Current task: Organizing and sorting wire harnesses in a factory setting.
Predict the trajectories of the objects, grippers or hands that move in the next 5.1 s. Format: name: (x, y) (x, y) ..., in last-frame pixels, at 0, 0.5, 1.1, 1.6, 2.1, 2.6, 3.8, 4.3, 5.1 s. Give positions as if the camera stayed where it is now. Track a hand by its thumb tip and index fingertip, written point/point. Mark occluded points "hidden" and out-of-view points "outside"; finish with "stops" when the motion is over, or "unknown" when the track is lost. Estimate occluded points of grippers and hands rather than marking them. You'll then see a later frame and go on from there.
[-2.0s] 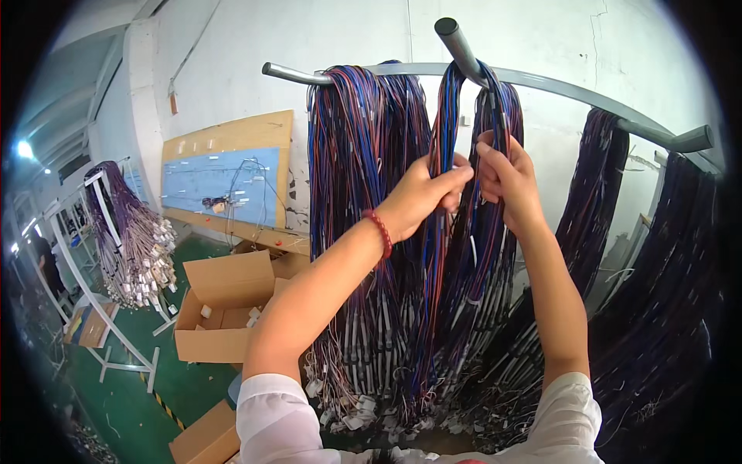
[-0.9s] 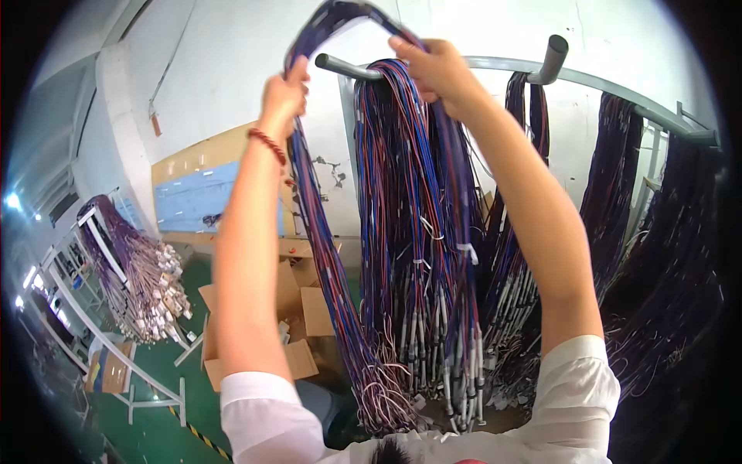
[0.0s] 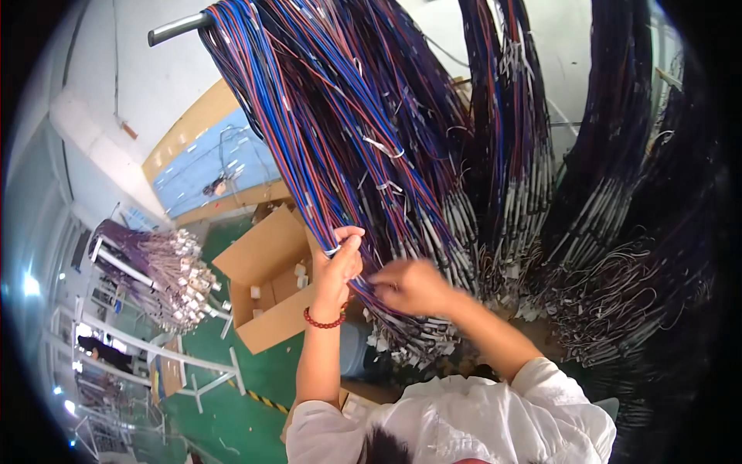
blue and red wire harness bundle: (315, 215) (361, 191) (371, 183) (360, 169) (364, 157) (345, 165) (363, 150) (336, 157) (352, 146)
blue and red wire harness bundle: (386, 188) (386, 197) (376, 173) (354, 186) (353, 183) (341, 188) (349, 176) (336, 174) (335, 170)
wire harness bundle with white looped tie: (388, 148) (388, 148) (388, 148) (388, 148) (363, 90) (377, 86) (366, 90) (352, 99) (371, 90)
blue and red wire harness bundle: hidden hidden hidden hidden hidden hidden (358, 80) (339, 89) (348, 87)
left hand: (354, 239)/(361, 233) (378, 210)/(357, 191) (376, 215)/(359, 188) (370, 212)/(363, 188) (367, 209)/(357, 194) (349, 210)/(341, 190) (367, 197)/(358, 171) (341, 210)/(345, 207) (360, 191)/(352, 168)
right hand: (383, 292)/(375, 279) (387, 227)/(395, 210) (395, 222)/(398, 192) (394, 155)/(401, 146) (384, 141)/(379, 123) (403, 166)/(394, 146) (368, 206)/(378, 179) (363, 162)/(367, 144) (367, 191)/(373, 159)

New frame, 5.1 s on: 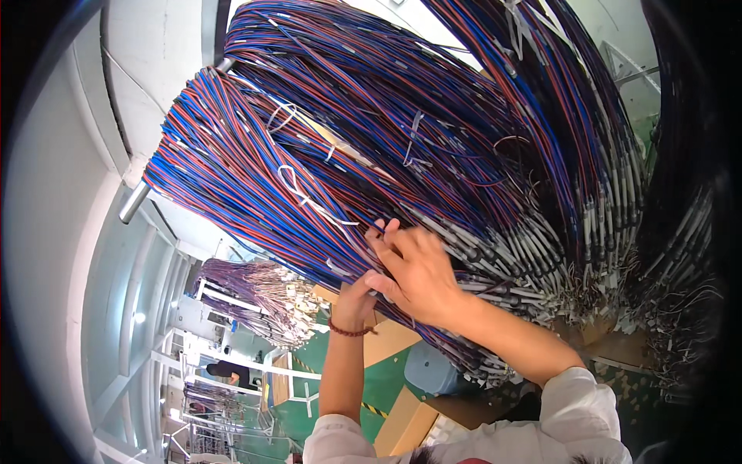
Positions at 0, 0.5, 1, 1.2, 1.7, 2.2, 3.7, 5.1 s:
blue and red wire harness bundle: (313, 267) (314, 277) (331, 278) (331, 269) (309, 281) (265, 270) stops
blue and red wire harness bundle: (339, 260) (346, 262) (357, 258) (364, 240) hidden hidden hidden hidden
wire harness bundle with white looped tie: (304, 200) (271, 220) (276, 220) (294, 197) (300, 212) stops
blue and red wire harness bundle: (332, 152) (332, 152) (360, 121) (365, 183) hidden hidden hidden hidden
left hand: (375, 273)/(378, 232) (376, 276)/(390, 244) (378, 265)/(388, 245) (396, 243)/(390, 227) (404, 292)/(349, 282) (596, 325)/(606, 301) unknown
right hand: (376, 278)/(378, 237) (401, 205)/(399, 207) (429, 169)/(430, 168) (393, 248)/(404, 209) (569, 362)/(573, 361) unknown

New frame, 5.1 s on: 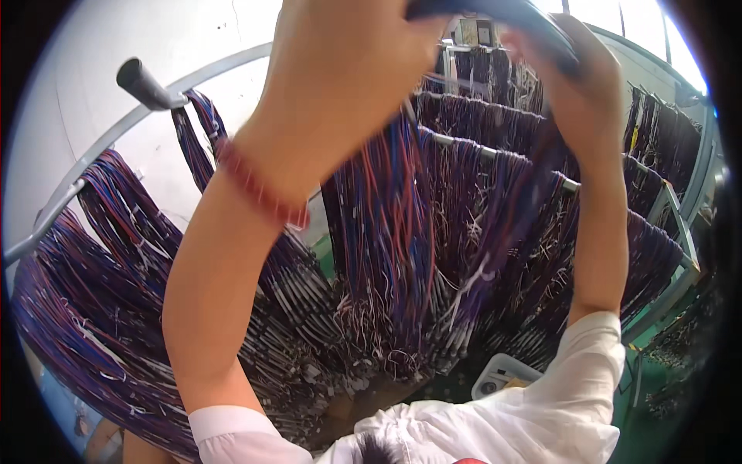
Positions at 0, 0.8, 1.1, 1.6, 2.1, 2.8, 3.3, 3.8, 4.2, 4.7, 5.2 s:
wire harness bundle with thin white leads: (522, 203) (134, 413) (139, 355) (167, 389) (207, 447) (254, 445) outside (273, 450) (275, 430) (263, 422) (277, 455)
left hand: (439, 11)/outside (48, 339)/(67, 335) (38, 238)/(44, 237) (220, 426)/(227, 430) (295, 461)/outside (275, 449)/(275, 442) outside/(288, 459) (290, 455)/(290, 442) (277, 433)/(275, 421) (257, 435)/(250, 428) outside
right hand: (525, 41)/(517, 15) (54, 298)/(56, 267) (59, 198)/(70, 189) (223, 365)/(230, 365) (261, 368)/(266, 367) (316, 448)/(298, 436) outside outside/(323, 450) (337, 451)/(329, 434) (317, 429)/(312, 428) (307, 443)/(302, 442)

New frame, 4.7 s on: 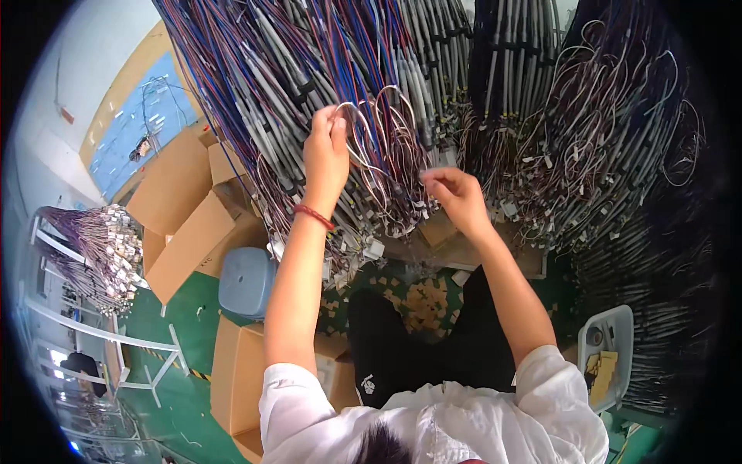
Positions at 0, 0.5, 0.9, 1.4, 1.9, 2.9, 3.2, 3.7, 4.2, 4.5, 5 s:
wire harness bundle with thin white leads: (371, 104) (363, 116) (359, 83) (356, 81) (368, 97) (367, 104) (368, 102) (373, 126) (350, 152) (337, 153) (273, 205)
left hand: (342, 121)/(339, 110) (298, 234)/(328, 246) (325, 239)/(340, 256) (320, 237)/(334, 251) (320, 259)/(338, 261) (290, 224)/(304, 231) (294, 225)/(310, 229) (356, 255)/(363, 247) (282, 281)/(299, 294) (256, 285)/(270, 300) (249, 280)/(263, 294)
right hand: (430, 184)/(424, 179) (399, 191)/(392, 188) (388, 131)/(381, 129) (375, 251)/(365, 268) (383, 287)/(375, 279) (370, 171)/(366, 169) (371, 191)/(367, 187) (369, 273)/(367, 238) (343, 321)/(326, 305) (358, 215)/(348, 209) (297, 224)/(301, 224)

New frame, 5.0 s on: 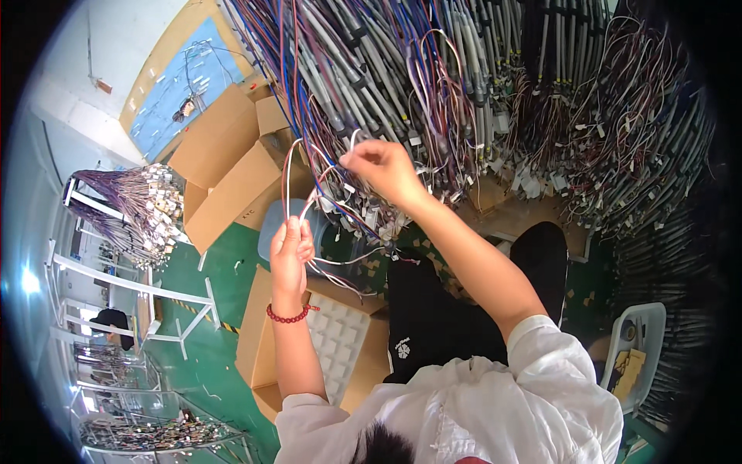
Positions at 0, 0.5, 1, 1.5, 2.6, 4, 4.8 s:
wire harness bundle with thin white leads: (319, 145) (338, 144) (284, 147) (275, 148) (307, 122) (254, 141) (321, 132)
left hand: (288, 220)/(302, 235) (337, 210)/(348, 215) (284, 225)/(301, 238) (262, 231)/(274, 242) (297, 211)/(310, 219) (244, 233)/(261, 248) (335, 226)/(338, 236)
right hand: (343, 166)/(348, 167) (371, 237)/(368, 228) (392, 154)/(389, 152) (424, 103)/(424, 104) (394, 129)/(389, 118) (407, 126)/(404, 121) (346, 275)/(343, 258)

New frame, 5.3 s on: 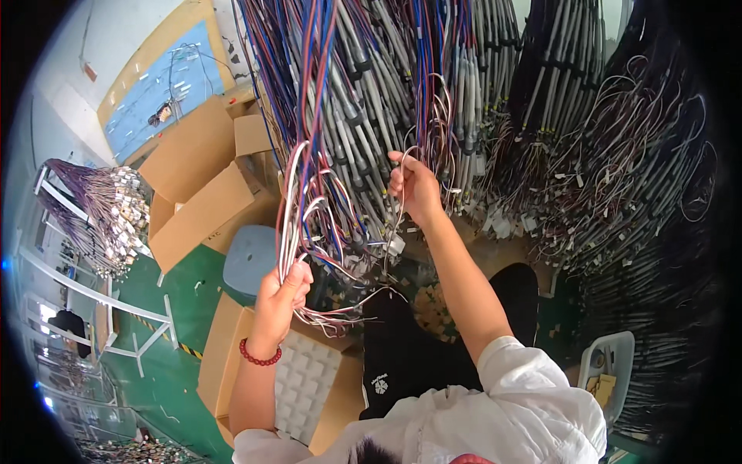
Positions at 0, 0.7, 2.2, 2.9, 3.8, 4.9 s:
wire harness bundle with thin white leads: (304, 157) (309, 146) (390, 140) (334, 157) (310, 151) (299, 152)
left hand: (296, 265)/(307, 284) (290, 251)/(300, 268) (396, 239)/(395, 232) (354, 251)/(351, 278) (325, 251)/(323, 276) (309, 245)/(309, 268)
right hand: (407, 161)/(391, 158) (424, 153)/(422, 160) (420, 210)/(409, 219) (408, 258)/(401, 257) (427, 150)/(424, 156) (398, 160)/(396, 143)

